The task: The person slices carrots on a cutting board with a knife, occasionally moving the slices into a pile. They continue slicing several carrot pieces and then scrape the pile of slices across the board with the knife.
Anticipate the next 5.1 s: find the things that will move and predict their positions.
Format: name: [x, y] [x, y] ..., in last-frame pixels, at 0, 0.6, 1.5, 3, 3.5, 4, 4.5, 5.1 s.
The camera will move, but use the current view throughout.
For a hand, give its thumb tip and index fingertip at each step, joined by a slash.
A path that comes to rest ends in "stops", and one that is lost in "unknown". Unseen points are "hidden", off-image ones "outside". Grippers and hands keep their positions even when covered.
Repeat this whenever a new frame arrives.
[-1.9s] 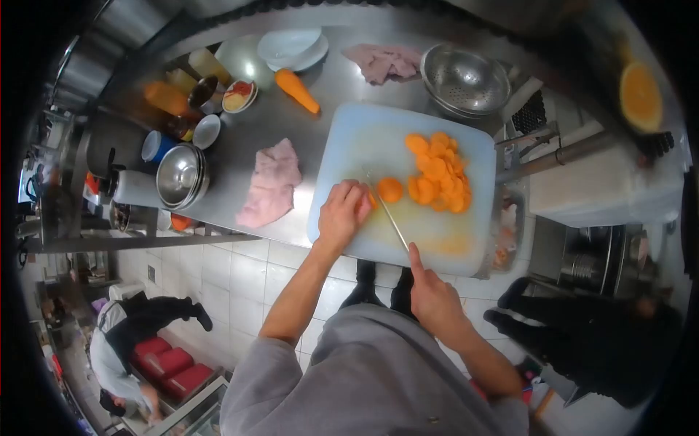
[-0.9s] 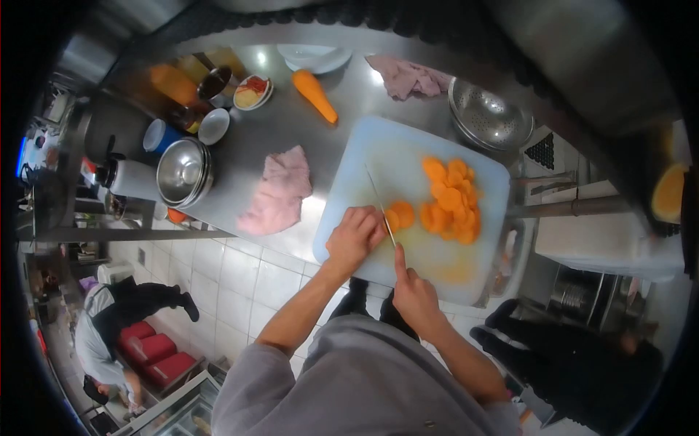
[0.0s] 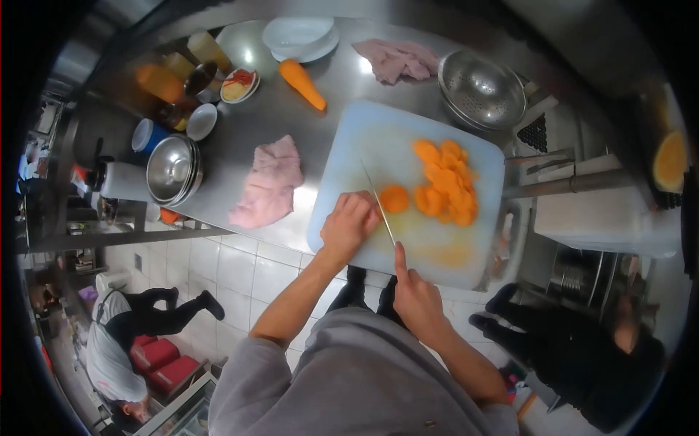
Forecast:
kitchen knife with orange handle: [388, 226] [393, 241] [385, 217] [385, 226] [382, 216] [390, 242] [396, 213] [393, 240]
right hand: [402, 287]/[402, 241] [408, 305]/[410, 258] [401, 277]/[399, 230] [400, 286]/[400, 241] [398, 278]/[397, 232] [403, 304]/[405, 258] [408, 255]/[410, 214] [409, 305]/[408, 257]

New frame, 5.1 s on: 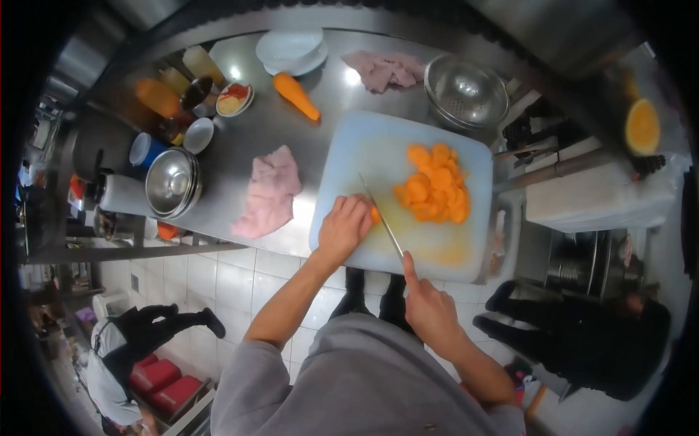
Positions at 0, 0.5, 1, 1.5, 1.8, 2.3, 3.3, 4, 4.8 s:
kitchen knife with orange handle: [393, 237] [382, 224] [380, 213] [388, 233] [381, 215] [392, 237] [383, 222] [378, 212] [380, 222]
right hand: [413, 299]/[409, 251] [401, 283]/[397, 238] [399, 266]/[394, 221] [406, 294]/[403, 248] [399, 262]/[395, 225] [412, 298]/[409, 250] [403, 281]/[398, 234] [397, 262]/[394, 223] [399, 278]/[394, 235]

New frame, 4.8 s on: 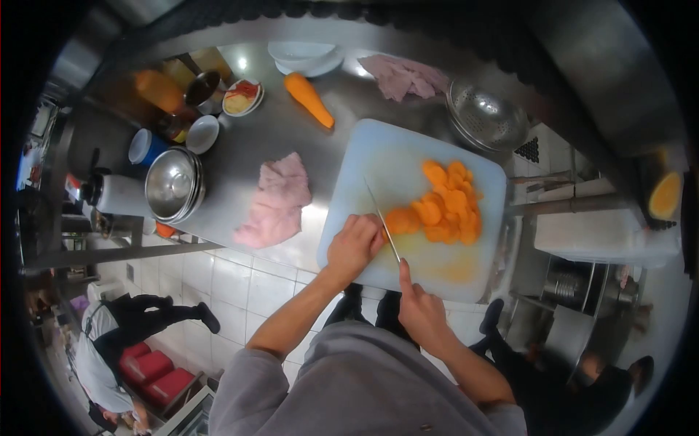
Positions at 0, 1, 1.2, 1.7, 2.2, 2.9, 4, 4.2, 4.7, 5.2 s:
kitchen knife with orange handle: [392, 243] [470, 303] [477, 313] [418, 275] [406, 275] [388, 237] [395, 256] [388, 239] [399, 263] [392, 243]
peeled carrot with cut end: [383, 232] [368, 243] [368, 243] [382, 238] stops
left hand: [377, 230]/[379, 221] [395, 217]/[394, 205] [397, 210]/[395, 202] [380, 234]/[384, 228] [379, 235]/[382, 225] stops
right hand: [407, 300]/[406, 258] [464, 330]/[477, 304] [473, 337]/[487, 313] [427, 321]/[432, 287] [420, 331]/[420, 291] [403, 289]/[401, 249] [406, 315]/[408, 273] [400, 297]/[402, 257] [413, 322]/[415, 279] [403, 295]/[406, 256]

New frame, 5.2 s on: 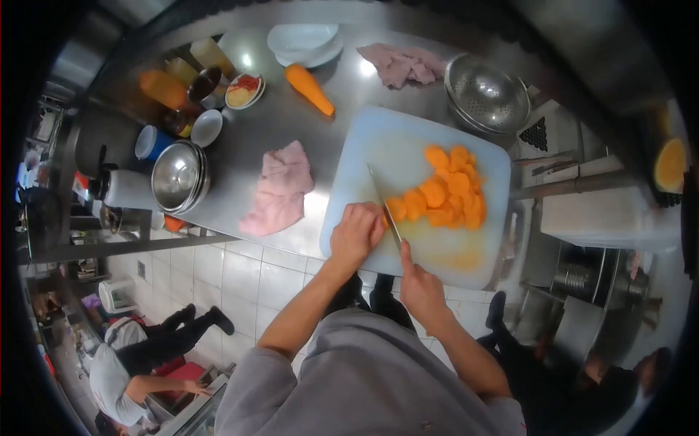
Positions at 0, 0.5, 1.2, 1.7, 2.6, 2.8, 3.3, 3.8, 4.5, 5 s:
kitchen knife with orange handle: [394, 227] [403, 253] [397, 238] [388, 224] [385, 220] [390, 227] [388, 228] [396, 246] [409, 217] [406, 233]
right hand: [407, 280]/[408, 240] [418, 315]/[419, 268] [414, 299]/[412, 253] [402, 281]/[401, 240] [400, 271]/[398, 229] [408, 285]/[406, 238] [402, 286]/[401, 243] [413, 310]/[412, 262] [421, 263]/[419, 225] [419, 279]/[418, 240]

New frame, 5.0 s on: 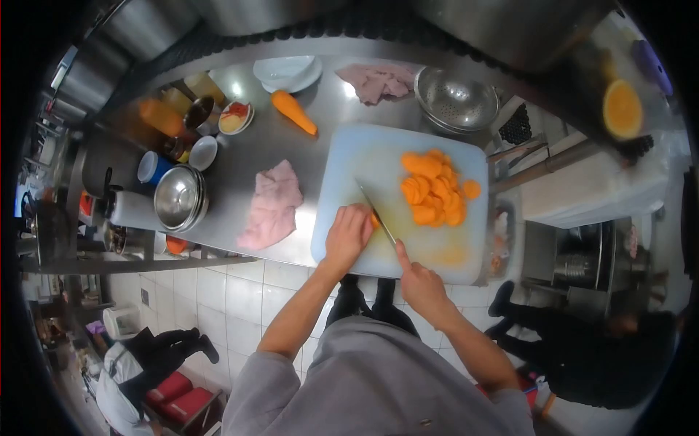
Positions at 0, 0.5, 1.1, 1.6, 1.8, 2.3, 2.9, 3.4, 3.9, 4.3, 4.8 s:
kitchen knife with orange handle: [390, 234] [389, 241] [383, 227] [381, 226] [379, 220] [388, 242] [386, 235] [377, 223] [391, 250] [377, 225] [390, 247]
right hand: [407, 277]/[401, 239] [412, 299]/[405, 254] [408, 282]/[399, 237] [399, 278]/[392, 237] [400, 270]/[393, 230] [412, 299]/[405, 254] [413, 292]/[403, 246] [397, 272]/[390, 233] [416, 310]/[408, 263] [397, 270]/[389, 230] [417, 308]/[409, 260]

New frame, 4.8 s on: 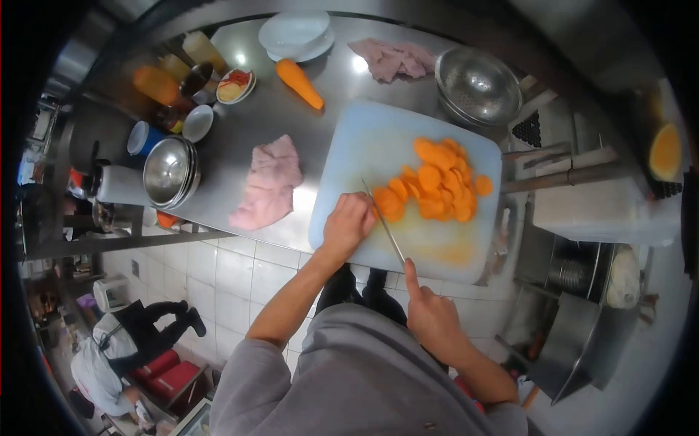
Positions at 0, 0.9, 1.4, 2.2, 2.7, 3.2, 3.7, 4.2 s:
kitchen knife with orange handle: [394, 242] [428, 228] [410, 251] [395, 255] [385, 228] [388, 239] [391, 242] [379, 220]
right hand: [416, 308]/[413, 258] [439, 267]/[447, 229] [416, 286]/[423, 252] [411, 312]/[408, 268] [404, 284]/[400, 238] [406, 298]/[402, 254] [412, 300]/[408, 254] [396, 275]/[391, 232]

